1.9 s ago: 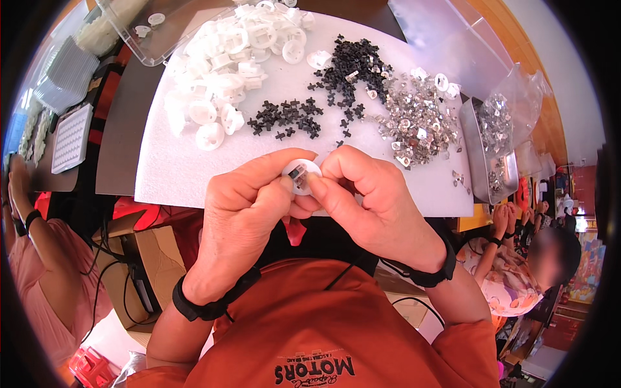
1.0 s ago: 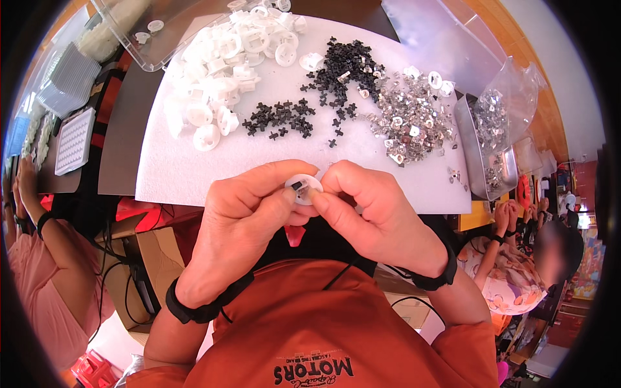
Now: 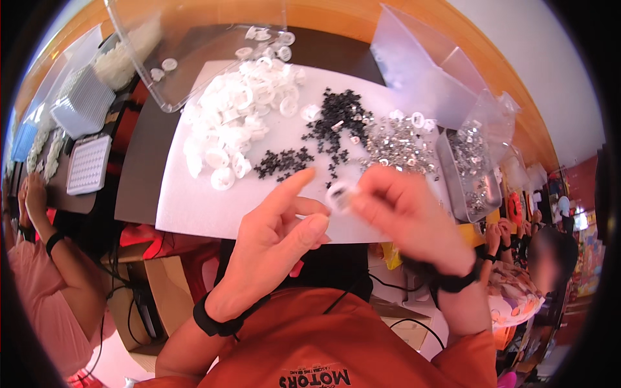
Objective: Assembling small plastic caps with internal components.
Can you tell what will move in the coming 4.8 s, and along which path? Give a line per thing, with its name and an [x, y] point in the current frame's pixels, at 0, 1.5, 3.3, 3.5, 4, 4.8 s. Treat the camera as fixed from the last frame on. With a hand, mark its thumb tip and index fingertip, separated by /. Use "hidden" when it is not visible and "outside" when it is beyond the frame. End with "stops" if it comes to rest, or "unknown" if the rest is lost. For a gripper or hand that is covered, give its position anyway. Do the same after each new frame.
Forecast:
white plastic cap: [288, 107] [295, 198] [305, 208] [307, 208] [310, 217] [309, 213]
small metal clip: hidden hidden [353, 178] [339, 199] [312, 223] [309, 214]
left hand: [317, 218]/[317, 188] [274, 202]/[287, 172] [286, 189]/[314, 200] [287, 191]/[315, 198] [294, 201]/[318, 202] [291, 195]/[317, 198]
right hand: [359, 195]/[369, 204] [306, 195]/[322, 203] [366, 182]/[366, 176] [355, 201]/[355, 195] [335, 225]/[330, 220] [337, 229]/[324, 215]

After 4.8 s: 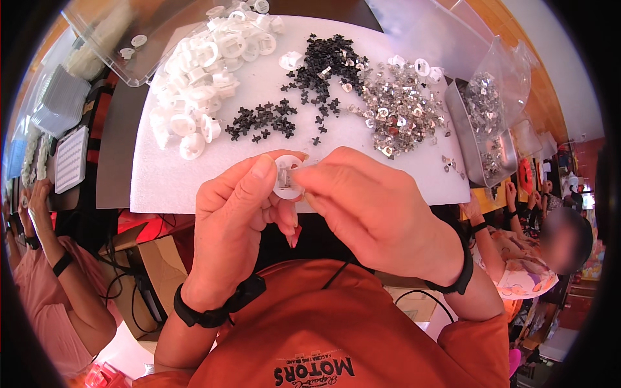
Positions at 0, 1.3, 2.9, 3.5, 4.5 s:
white plastic cap: [287, 178] [279, 176] [261, 180] [267, 187] [286, 209]
small metal clip: [285, 178] hidden [260, 182] [266, 189] hidden
left hand: [258, 157]/[298, 158] [276, 190]/[279, 158] [234, 168]/[270, 162] [233, 163]/[279, 174] [260, 160]/[297, 203]
right hand: [324, 196]/[304, 180] [290, 195]/[290, 194] [335, 139]/[322, 132] [319, 144]/[325, 153] [292, 196]/[293, 190]

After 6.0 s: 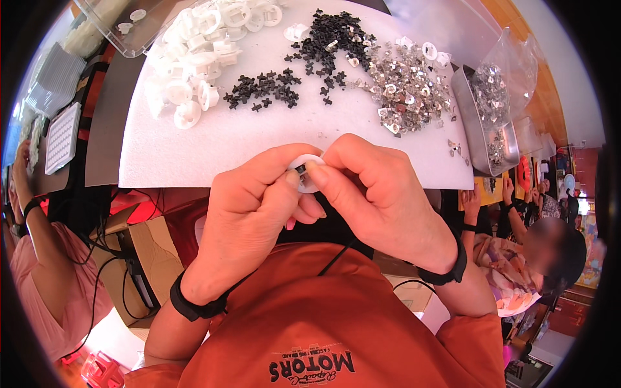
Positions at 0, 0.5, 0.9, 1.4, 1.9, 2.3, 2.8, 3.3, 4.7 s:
white plastic cap: [307, 173] [313, 184] [316, 187] [323, 182] outside hidden hidden hidden hidden
white plastic cap: hidden hidden hidden hidden hidden hidden [252, 48] [266, 86] [320, 150]
black cross-shaped plastic piece: [302, 171] [309, 181] [312, 183] hidden hidden hidden hidden hidden hidden
left hand: [294, 171]/[315, 155] [304, 181]/[326, 170] [297, 186]/[322, 174] [316, 176]/[329, 161] [317, 180]/[324, 153] [312, 181]/[325, 165] [274, 163]/[296, 153] [239, 113]/[280, 111] [314, 160]/[323, 130]
right hand: [316, 172]/[332, 181] [328, 178]/[340, 192] [328, 186]/[338, 195] [338, 181]/[344, 192] outside/[489, 6] [280, 33]/[264, 16] [269, 41]/[277, 45] [296, 76]/[294, 66] [335, 142]/[332, 182]

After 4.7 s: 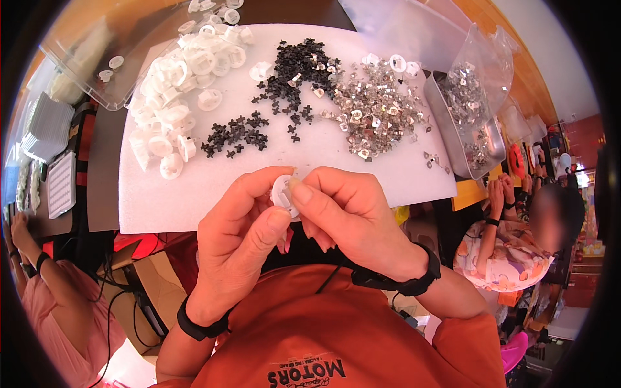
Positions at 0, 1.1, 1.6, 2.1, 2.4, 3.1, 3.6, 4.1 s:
white plastic cap: [286, 195] [279, 188] [277, 186] [277, 185] [275, 185] stops
small metal clip: hidden [323, 118] [325, 124] [317, 149] [319, 151] [293, 177] [270, 185] [270, 183]
left hand: [279, 208]/[288, 175] [258, 179]/[286, 176] [256, 178]/[284, 175] [254, 178]/[282, 174] [251, 180]/[280, 173] [247, 175]/[275, 169] [250, 175]/[274, 168] [245, 171]/[274, 164]
right hand: [298, 187]/[302, 220] [333, 107]/[342, 106] [342, 118]/[340, 115] [336, 149]/[339, 147] [344, 140]/[338, 135] [316, 174]/[325, 179] [288, 186]/[290, 186] [302, 202]/[289, 195]

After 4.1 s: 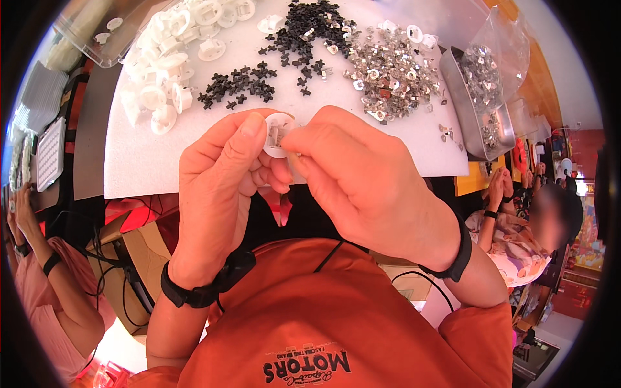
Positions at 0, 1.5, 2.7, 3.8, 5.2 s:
white plastic cap: [279, 135] [268, 135] [249, 152] [289, 170] [294, 184]
small metal clip: [277, 136] hidden [249, 153] hidden hidden
black cross-shaped plastic piece: [305, 91] [305, 91] hidden hidden [289, 180]
left hand: [249, 117]/[282, 114] [256, 145]/[265, 122] [207, 130]/[255, 127] [257, 114]/[295, 168] [271, 184]/[302, 167]
right hand: [313, 159]/[299, 148] [280, 159]/[278, 157] [337, 109]/[340, 107] [302, 156]/[306, 153] [309, 185]/[321, 188]

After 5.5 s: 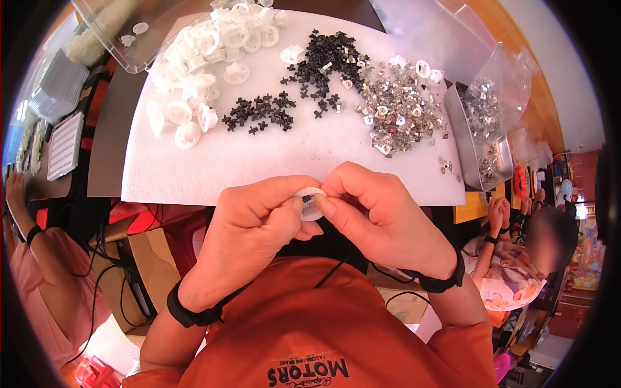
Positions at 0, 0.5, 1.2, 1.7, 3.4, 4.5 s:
white plastic cap: [310, 204] [324, 198] [318, 190] outside hidden hidden
white plastic cap: hidden hidden hidden hidden [323, 184] [300, 158]
left hand: [298, 200]/[321, 193] [321, 195]/[335, 193] [309, 185]/[332, 174] [302, 169]/[311, 140] [302, 177]/[322, 167] [270, 145]/[301, 143]
right hand: [322, 207]/[332, 210] [336, 197]/[343, 202] [330, 187]/[345, 190] [475, 3]/[472, 12] [340, 179]/[343, 185] [368, 114]/[361, 109]

